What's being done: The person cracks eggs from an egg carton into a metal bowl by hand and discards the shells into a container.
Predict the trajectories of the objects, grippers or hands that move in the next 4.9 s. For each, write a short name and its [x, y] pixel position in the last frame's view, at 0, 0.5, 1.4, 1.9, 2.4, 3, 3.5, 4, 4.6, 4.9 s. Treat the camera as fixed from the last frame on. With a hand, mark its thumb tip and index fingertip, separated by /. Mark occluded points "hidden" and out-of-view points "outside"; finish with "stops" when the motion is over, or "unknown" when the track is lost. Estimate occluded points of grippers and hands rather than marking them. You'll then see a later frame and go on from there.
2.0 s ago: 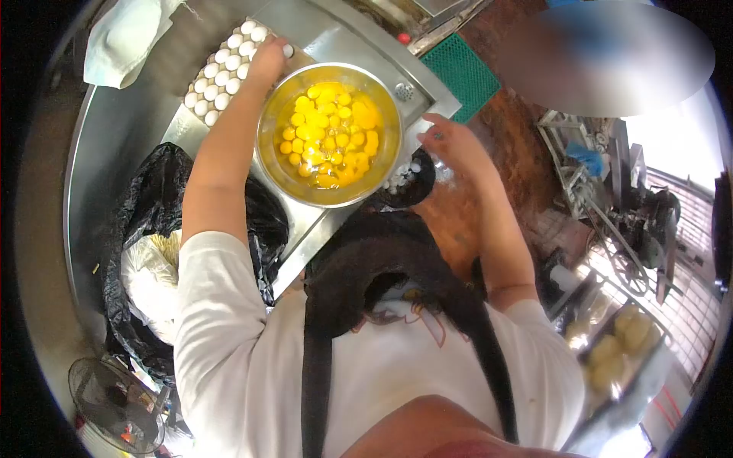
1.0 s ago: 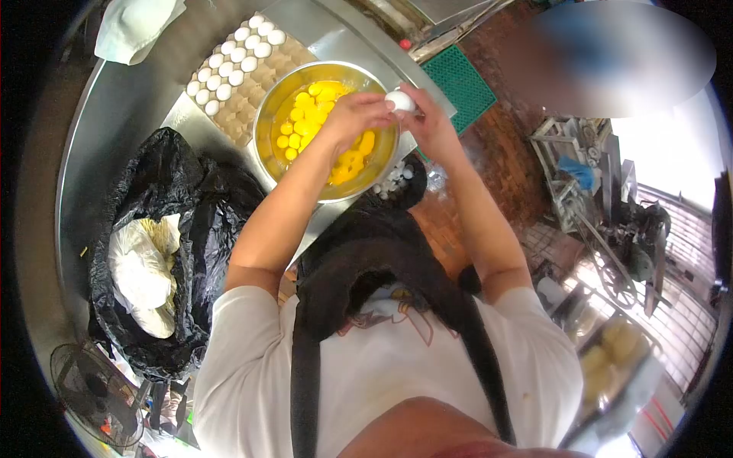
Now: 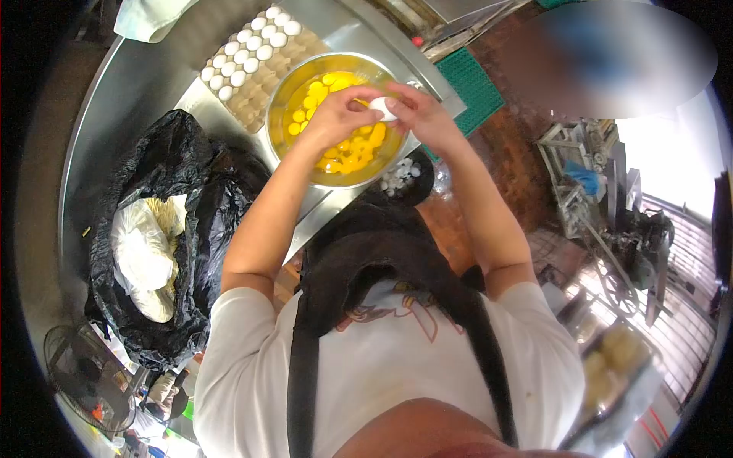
white egg: [384, 109] [367, 108] [429, 151] hidden hidden hidden hidden hidden hidden hidden
white egg: [265, 52] [265, 52] [265, 49] [292, 33] [430, 91] [400, 111] [376, 119] [365, 120] [356, 115] [358, 108]
left hand: [376, 116]/[377, 98] [362, 118]/[357, 99] [276, 55]/[266, 40] [304, 42]/[284, 28] [387, 86]/[369, 70] [389, 122]/[386, 103] [370, 130]/[369, 115] [360, 130]/[357, 114] [351, 126]/[347, 106] [347, 123]/[345, 90]
right hand: [388, 103]/[384, 92] [370, 120]/[366, 98] [428, 161]/[427, 143] [440, 144]/[447, 117] [425, 99]/[431, 76] [401, 100]/[397, 93] [376, 134]/[374, 105] [364, 134]/[362, 108] [358, 129]/[356, 106] [370, 123]/[356, 89]

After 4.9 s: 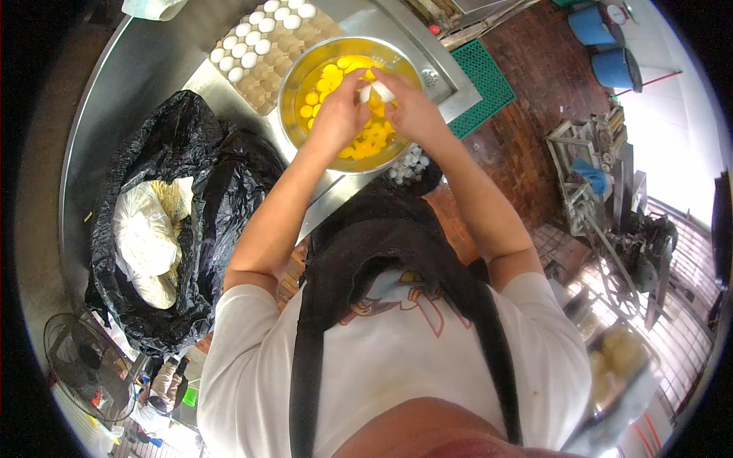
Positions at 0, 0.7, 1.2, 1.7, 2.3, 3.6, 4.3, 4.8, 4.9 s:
white egg: [377, 92] [436, 113] hidden hidden hidden hidden hidden hidden hidden
white egg: [262, 47] [262, 47] [265, 45] [412, 96] [430, 94] [374, 99] [434, 126] hidden hidden
white egg: [250, 60] [250, 60] [250, 60] [250, 60] [250, 60] [250, 60] [250, 60] [251, 58] [232, 56]
left hand: [365, 106]/[364, 73] [370, 98]/[358, 58] [269, 50]/[264, 40] [403, 99]/[404, 85] [377, 90]/[364, 76] [367, 107]/[362, 90] [304, 59]/[289, 42] [255, 60]/[244, 53] [257, 55]/[244, 48]
right hand: [388, 107]/[376, 72] [438, 123]/[433, 104] [443, 159]/[449, 151] [411, 112]/[420, 79] [433, 100]/[430, 84] [377, 112]/[372, 89] [438, 136]/[432, 119] [450, 151]/[456, 138] [450, 138]/[457, 125]

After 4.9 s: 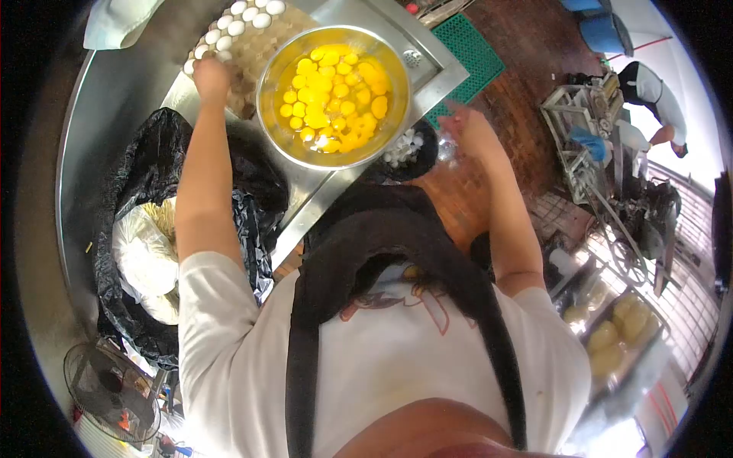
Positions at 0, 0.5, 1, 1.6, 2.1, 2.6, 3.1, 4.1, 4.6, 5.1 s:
white egg: [204, 65] [400, 87] [416, 75] [366, 104] [348, 109] [344, 96] [401, 94] hidden hidden hidden
white egg: [211, 83] [211, 83] [211, 83] [211, 83] [211, 83] [211, 83] [211, 83] [349, 75] [419, 72] [392, 90]
left hand: [230, 60]/[215, 56] [389, 92]/[389, 82] [368, 98]/[365, 87] [365, 112]/[363, 94] [352, 117]/[344, 94] [336, 109]/[337, 81] [375, 112]/[365, 66] [339, 73]/[339, 69] [384, 97]/[380, 92] [383, 97]/[376, 77]
right hand: [439, 121]/[445, 106] [399, 99]/[402, 69] [419, 82]/[415, 64] [370, 112]/[359, 88] [360, 120]/[349, 94] [360, 107]/[339, 83] [406, 107]/[396, 77] [393, 111]/[391, 77] [417, 79]/[419, 60] [396, 73]/[385, 69]

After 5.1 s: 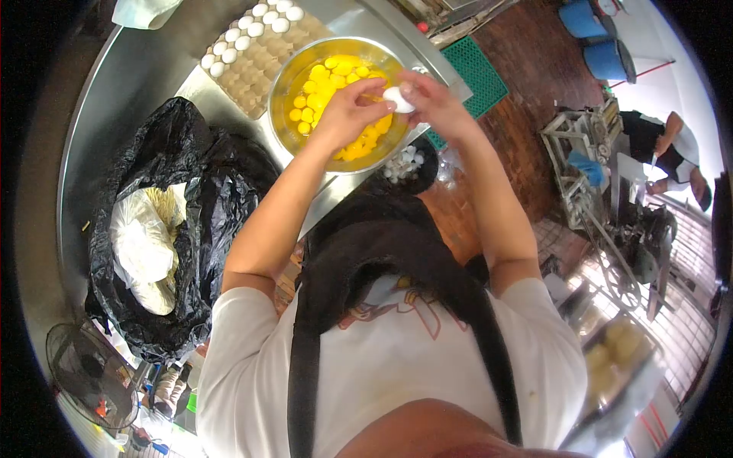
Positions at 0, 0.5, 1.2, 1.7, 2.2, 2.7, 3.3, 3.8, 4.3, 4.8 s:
white egg: [399, 100] [378, 108] [362, 108] [352, 96] [428, 149] hidden hidden hidden hidden hidden
white egg: [229, 55] [229, 55] [229, 55] [229, 55] [229, 55] [222, 45] [424, 89] [433, 86] [381, 100] [368, 96]
left hand: [389, 106]/[384, 87] [375, 117]/[373, 101] [364, 116]/[357, 99] [347, 104]/[337, 68] [265, 46]/[252, 35] [238, 58]/[229, 51] [398, 95]/[395, 85] [384, 107]/[380, 94] [375, 111]/[372, 94] [362, 106]/[360, 84]
right hand: [403, 84]/[394, 80] [380, 122]/[375, 100] [366, 121]/[360, 100] [367, 112]/[351, 80] [431, 156]/[425, 139] [439, 139]/[444, 121] [417, 101]/[422, 73] [427, 92]/[436, 70] [383, 114]/[376, 90] [374, 111]/[367, 83]

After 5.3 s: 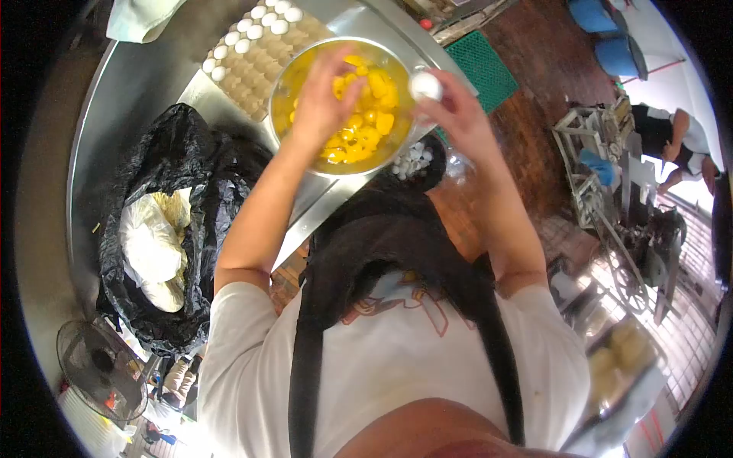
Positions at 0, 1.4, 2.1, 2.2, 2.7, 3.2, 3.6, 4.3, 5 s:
white egg: [242, 46] [425, 90] [379, 96] [374, 97] [368, 91] [365, 85] [398, 94] hidden hidden
left hand: [358, 80]/[349, 44] [386, 79]/[380, 70] [378, 106]/[376, 88] [375, 108]/[371, 90] [364, 101]/[360, 81] [353, 96]/[356, 79] [385, 105]/[383, 90] [441, 160]/[441, 146] [252, 39]/[248, 24]
right hand: [423, 101]/[422, 77] [432, 99]/[427, 78] [385, 106]/[375, 79] [381, 111]/[372, 85] [374, 104]/[367, 81] [380, 99]/[361, 72] [410, 114]/[397, 79] [451, 160]/[456, 138] [439, 123]/[441, 103]

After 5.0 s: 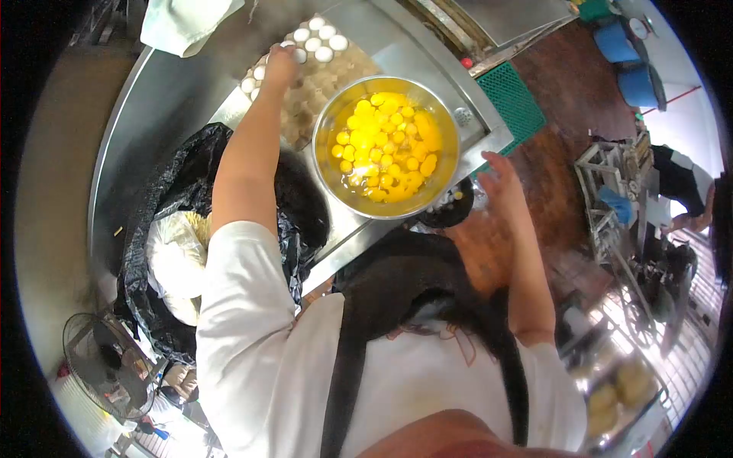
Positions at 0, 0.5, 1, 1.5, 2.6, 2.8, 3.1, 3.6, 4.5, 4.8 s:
white egg: [297, 55] [394, 87] [475, 137] [447, 151] [422, 150] [418, 150] [419, 146] [487, 193] hidden hidden
white egg: [323, 54] [323, 54] [323, 54] [323, 54] [323, 54] [323, 54] [323, 54] [323, 54] [430, 113] [474, 145]
left hand: [295, 63]/[292, 46] [393, 88]/[386, 81] [437, 135]/[428, 120] [440, 163]/[440, 140] [416, 161]/[412, 138] [412, 161]/[411, 137] [407, 154]/[414, 127] [375, 119]/[358, 94] [426, 119]/[420, 104] [444, 142]/[445, 137]
right hand: [481, 176]/[484, 156] [464, 165]/[478, 131] [472, 146]/[479, 124] [447, 154]/[440, 135] [427, 164]/[425, 133] [430, 165]/[423, 133] [433, 162]/[425, 127] [493, 203]/[488, 179] [475, 170]/[484, 145] [472, 154]/[475, 132]

